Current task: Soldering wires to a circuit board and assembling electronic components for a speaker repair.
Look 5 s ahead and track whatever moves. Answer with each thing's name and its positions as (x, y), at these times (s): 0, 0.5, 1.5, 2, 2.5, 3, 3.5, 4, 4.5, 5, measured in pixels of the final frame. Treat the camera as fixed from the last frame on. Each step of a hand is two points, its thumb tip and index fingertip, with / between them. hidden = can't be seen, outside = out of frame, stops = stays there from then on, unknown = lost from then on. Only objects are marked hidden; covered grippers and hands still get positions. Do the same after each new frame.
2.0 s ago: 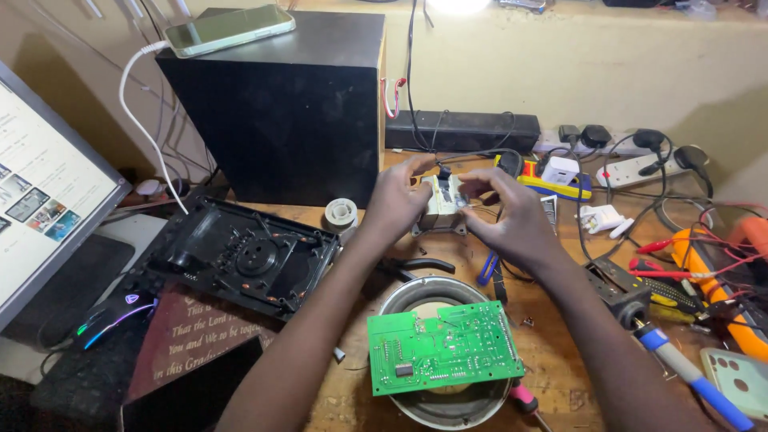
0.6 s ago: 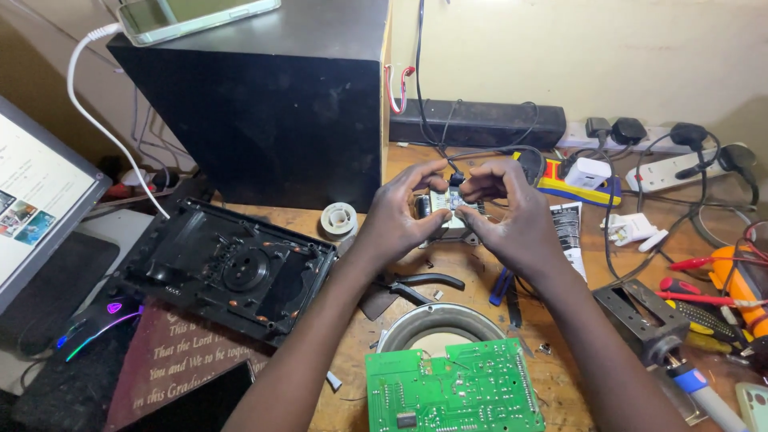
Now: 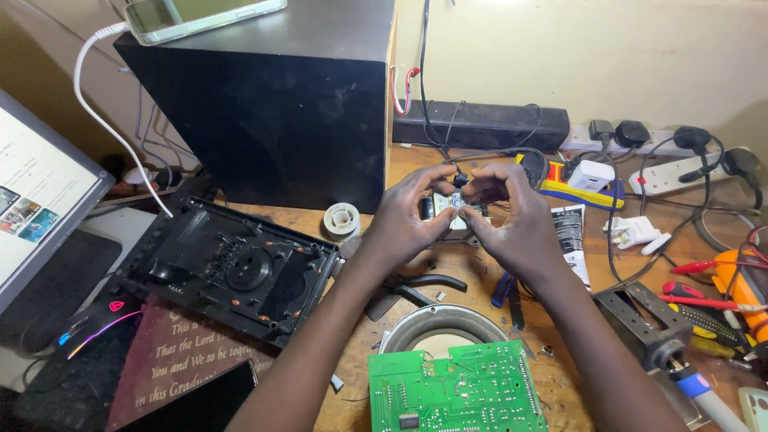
black tape strip: (458, 190) (459, 186) (457, 174) (459, 156) (460, 197) (461, 202) stops
left hand: (454, 212)/(456, 167) (451, 209)/(457, 169) (450, 207)/(457, 166) (450, 205)/(453, 164) (452, 208)/(455, 168) (452, 207)/(454, 170) (453, 210)/(453, 171) (454, 218)/(456, 169) (458, 222)/(457, 165) (459, 232)/(456, 163)
right hand: (466, 210)/(476, 176) (476, 185)/(490, 158) (464, 175)/(454, 146) (463, 183)/(480, 122) (463, 219)/(476, 176) (462, 230)/(481, 201) (454, 241)/(462, 234) (461, 242)/(465, 243) (465, 245)/(457, 244) (480, 255)/(468, 245)

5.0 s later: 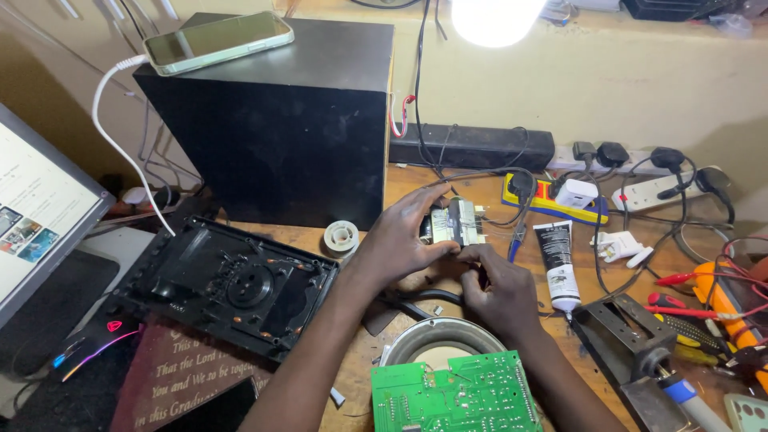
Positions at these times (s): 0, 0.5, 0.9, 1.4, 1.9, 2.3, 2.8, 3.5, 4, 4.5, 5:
green circuit board: (454, 395) (454, 395) (454, 395) (454, 395) (454, 395) (453, 393) (446, 420) (241, 282) (257, 283) stops
round speaker driver: (446, 358) (446, 358) (446, 358) (446, 358) (446, 358) (446, 358) (446, 358) (446, 358) (446, 358) (452, 372) (469, 333)
left hand: (455, 246)/(451, 181) (456, 258)/(451, 185) (449, 259)/(450, 181) (470, 250)/(437, 172) (408, 254)/(413, 237) (397, 287)/(402, 296) (397, 290)/(402, 292) (388, 308)/(393, 292) (401, 306)/(404, 298) (418, 341)/(417, 347) (423, 315)/(427, 315)
right hand: (475, 268)/(463, 258) (492, 269)/(476, 257) (544, 265)/(537, 241) (557, 379)/(531, 347) outside/(503, 366) (522, 429)/(508, 357) outside/(448, 339) (277, 319)/(267, 232) (314, 311)/(311, 222) (512, 375)/(494, 339) (535, 352)/(521, 310)

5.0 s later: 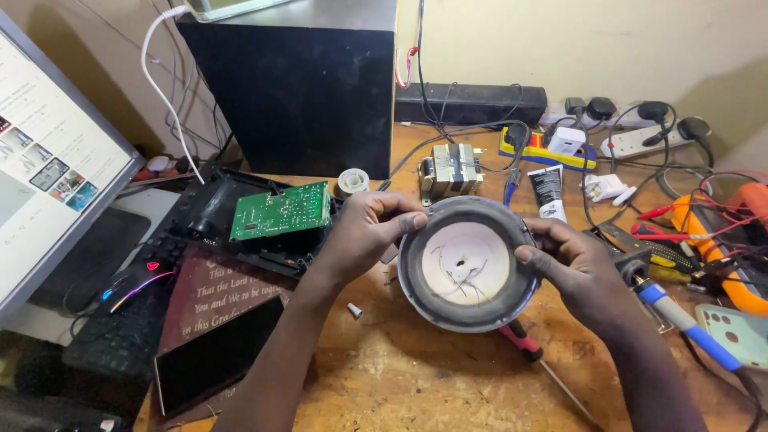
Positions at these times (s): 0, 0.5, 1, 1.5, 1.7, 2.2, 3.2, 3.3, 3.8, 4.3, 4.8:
small metal transformer: (451, 169) (451, 169) (451, 169) (451, 169) (451, 169) (451, 169) (451, 169) (451, 169) (451, 169) (451, 172) (467, 148)
round speaker driver: (468, 264) (438, 251) (450, 252) (463, 248) (470, 241) (452, 294) stops
pink-handled screwdriver: (530, 349) (530, 349) (545, 316) (551, 330) stops
left hand: (426, 219)/(430, 222) (403, 202)/(412, 202) (422, 201)/(428, 204) (436, 233)/(441, 224) (433, 251)/(438, 255) (363, 205)/(385, 208) (394, 218)/(410, 221) (395, 216)/(409, 221) (389, 172)/(397, 166) (377, 179)/(386, 172) (364, 177)/(378, 169)
right hand: (522, 254)/(511, 225) (492, 252)/(490, 230) (527, 316)/(536, 285) (518, 268)/(511, 259) (524, 282)/(516, 279) (518, 326)/(508, 320) (461, 236)/(456, 226) (475, 239)/(470, 228) (464, 197)/(462, 129) (456, 192)/(452, 135) (470, 149)/(499, 97)

